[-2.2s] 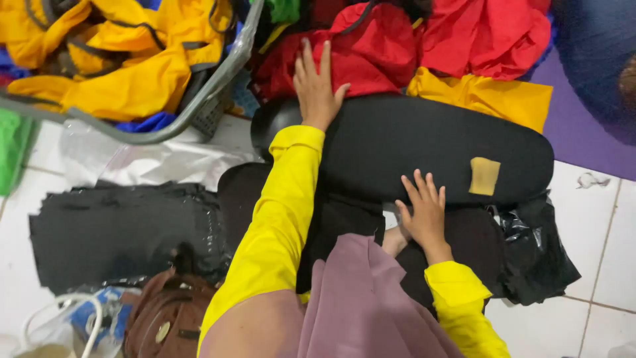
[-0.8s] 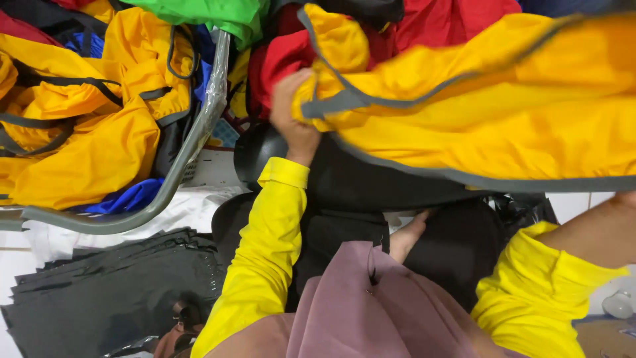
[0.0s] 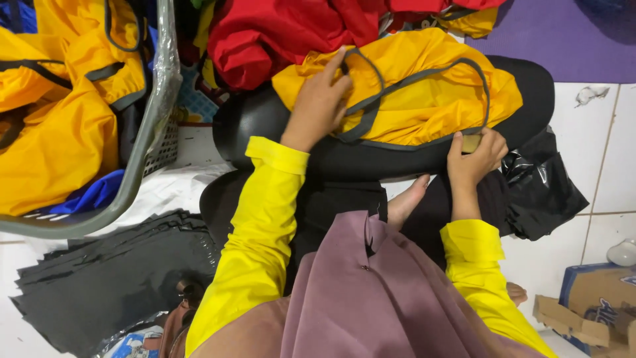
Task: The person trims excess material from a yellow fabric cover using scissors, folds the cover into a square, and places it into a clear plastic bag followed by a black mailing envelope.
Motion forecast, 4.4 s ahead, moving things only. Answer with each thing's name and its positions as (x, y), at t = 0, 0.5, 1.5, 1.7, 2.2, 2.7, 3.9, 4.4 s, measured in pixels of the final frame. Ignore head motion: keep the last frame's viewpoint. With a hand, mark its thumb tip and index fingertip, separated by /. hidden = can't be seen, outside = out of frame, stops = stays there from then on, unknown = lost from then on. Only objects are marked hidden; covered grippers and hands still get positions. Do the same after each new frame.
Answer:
yellow fabric cover with gray trim: (402, 89) (398, 89) (403, 90) (403, 92) (413, 90) (424, 84) (397, 96) (393, 94)
black-handled scissors: hidden hidden hidden hidden hidden hidden (426, 138) (389, 133)
small tan sponge piece: (471, 143) (488, 138) (493, 141) (492, 141) (483, 145) stops
left hand: (340, 100)/(344, 84) (319, 115)/(325, 57) (344, 87)/(346, 62) (326, 82)/(323, 55) (324, 96)/(345, 56) (331, 96)/(350, 59) (331, 107)/(348, 84) (342, 99)/(348, 91)
right hand: (458, 136)/(479, 130) (485, 139)/(490, 131) (491, 137)/(502, 127) (496, 135)/(506, 124) (527, 151)/(528, 143) (494, 163)/(493, 159) (415, 150)/(432, 128) (371, 137)/(393, 116)

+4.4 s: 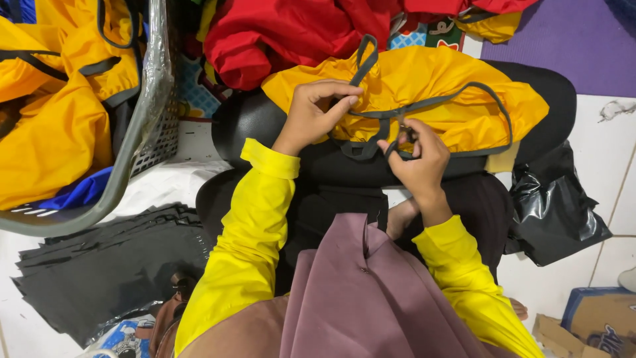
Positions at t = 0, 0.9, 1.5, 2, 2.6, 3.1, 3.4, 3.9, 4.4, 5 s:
yellow fabric cover with gray trim: (407, 99) (411, 101) (398, 111) (394, 112) (391, 122) (380, 122) (381, 121) stops
black-handled scissors: (401, 137) (435, 131) (455, 133) (450, 140) (429, 171) (406, 170) (405, 171) (408, 171) (408, 169) (412, 174)
left hand: (355, 99)/(361, 91) (355, 113)/(367, 81) (387, 141)/(369, 102) (392, 149)/(403, 147) (382, 126)/(390, 127) (388, 141)/(394, 135) (388, 140)/(394, 134) (390, 144)/(397, 138) (391, 142)/(398, 137) (387, 133)/(397, 128)
right hand: (383, 139)/(407, 119) (417, 124)/(434, 114) (429, 152)/(435, 130) (417, 151)/(433, 133) (398, 178)/(423, 153) (383, 174)/(405, 159) (381, 176)/(405, 160) (384, 176)/(409, 159) (386, 168)/(410, 157) (383, 183)/(400, 166)

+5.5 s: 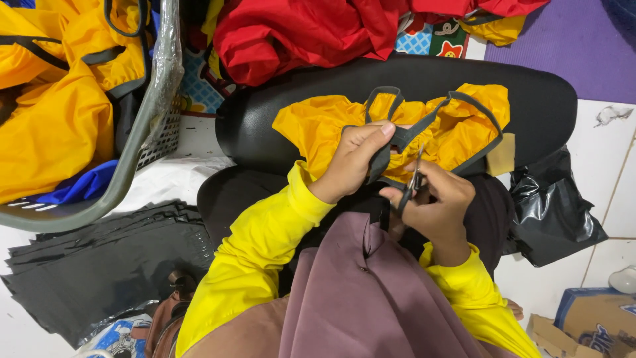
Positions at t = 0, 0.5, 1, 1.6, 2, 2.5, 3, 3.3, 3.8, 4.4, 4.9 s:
yellow fabric cover with gray trim: (396, 127) (407, 123) (408, 120) (406, 117) (407, 116) (401, 114) (401, 113) (402, 113) (398, 114) (400, 117) (388, 119)
black-handled scissors: (414, 176) (403, 176) (404, 172) (408, 169) (409, 171) (411, 172) (414, 173) (415, 173) (419, 173) (472, 166) (475, 135)
left hand: (393, 123)/(398, 157) (392, 136)/(410, 127) (393, 134)/(399, 120) (397, 138)/(401, 126) (397, 139)/(400, 127) (403, 144)/(405, 130) (404, 144)/(407, 132) (405, 147)/(409, 134) (403, 148)/(407, 136) (392, 133)/(400, 125) (345, 164)/(349, 148)
right hand: (384, 185)/(407, 168) (378, 177)/(406, 168) (375, 178)/(404, 168) (381, 172)/(409, 161) (381, 178)/(406, 165) (383, 180)/(409, 165) (389, 173)/(414, 163) (385, 176)/(414, 163) (394, 180)/(408, 170) (432, 153)/(454, 148) (445, 115)/(475, 109)

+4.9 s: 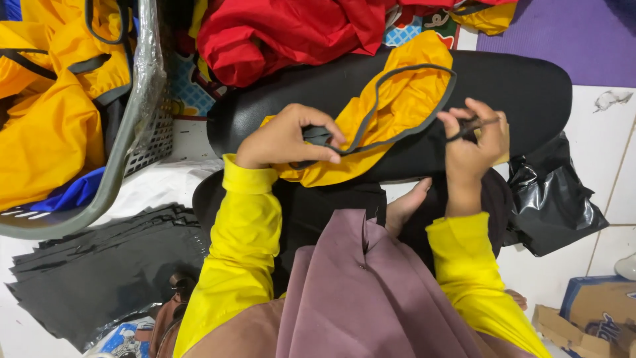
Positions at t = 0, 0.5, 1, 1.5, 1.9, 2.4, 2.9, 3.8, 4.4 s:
yellow fabric cover with gray trim: (378, 114) (368, 111) (384, 105) (387, 105) (392, 143) (431, 307) outside outside outside
black-handled scissors: (469, 126) (423, 119) (462, 130) (375, 155) (434, 178) (520, 322) outside outside outside
left hand: (337, 162)/(341, 145) (336, 104)/(339, 103) (328, 103)/(331, 73) (331, 99)/(333, 71) (373, 206)/(370, 168) (444, 353)/(446, 343) outside outside outside
right hand: (437, 108)/(468, 100) (404, 112)/(407, 121) (444, 136)/(467, 131) (358, 156)/(365, 136) (400, 201)/(409, 181) (457, 331)/(476, 313) outside outside outside

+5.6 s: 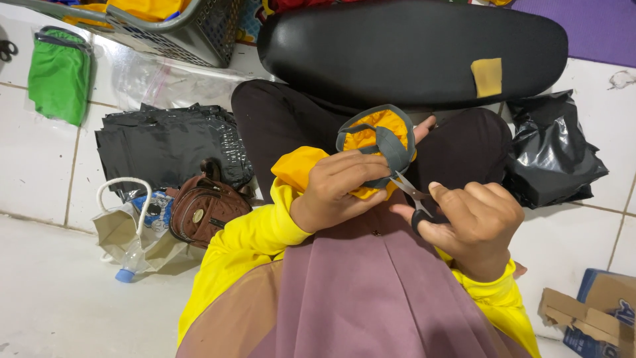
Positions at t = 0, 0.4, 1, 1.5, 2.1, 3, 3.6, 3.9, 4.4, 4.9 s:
yellow fabric cover with gray trim: (363, 152) (361, 153) (361, 164) (363, 170) (363, 171) (365, 169) (366, 173) (366, 176) (356, 179) (357, 101)
black-handled scissors: (416, 199) (419, 200) (422, 205) (422, 199) (419, 200) (416, 202) (497, 188) (456, 190) (419, 184) (481, 176)
left hand: (388, 189)/(387, 173) (382, 190)/(382, 175) (382, 189)/(384, 183) (383, 188)/(383, 183) (384, 190)/(387, 185) (388, 191)/(390, 185) (382, 187)/(385, 182) (373, 183)/(382, 177) (376, 182)/(377, 156) (388, 137)/(395, 131)
right hand: (399, 200)/(434, 189) (403, 200)/(435, 193) (410, 206)/(442, 195) (415, 194)/(443, 193) (428, 197)/(439, 194) (397, 203)/(434, 191) (436, 187)/(476, 169) (410, 194)/(439, 161) (394, 184)/(442, 133) (472, 198)/(490, 202)

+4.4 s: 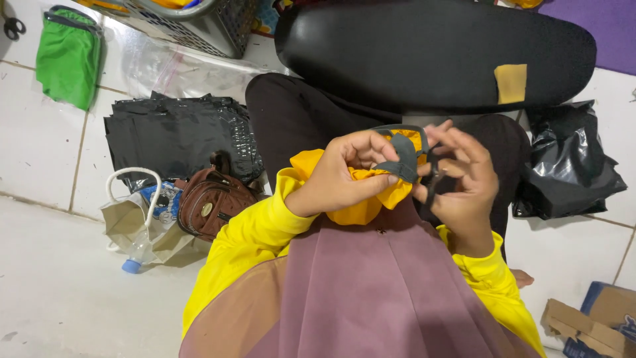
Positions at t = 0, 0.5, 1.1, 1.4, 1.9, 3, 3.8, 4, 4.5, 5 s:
yellow fabric cover with gray trim: (370, 177) (378, 96) (391, 70) (387, 61) (382, 73) (461, 28) (402, 61) (404, 64) (397, 67) (392, 58)
black-handled scissors: (433, 184) (491, 178) stops
small tan sponge piece: (511, 84) (511, 84) (511, 84) (518, 64) (422, 32) hidden hidden hidden hidden hidden
left hand: (390, 181)/(394, 154) (407, 135)/(416, 130) (365, 152)/(367, 140) (370, 115)/(368, 93) (361, 96)/(363, 89) (341, 62)/(360, 72) (281, 38)/(286, 38) (278, 43)/(284, 38) (276, 46)/(277, 36) (276, 51)/(281, 39)
right hand: (407, 183)/(461, 134) (480, 199)/(498, 205) (508, 101)/(511, 88) (521, 76)/(532, 41) (398, 12)/(401, 6) (395, 112)/(403, 86) (352, 98)/(350, 93) (351, 101)/(351, 97) (354, 104)/(352, 105) (358, 110)/(356, 109)

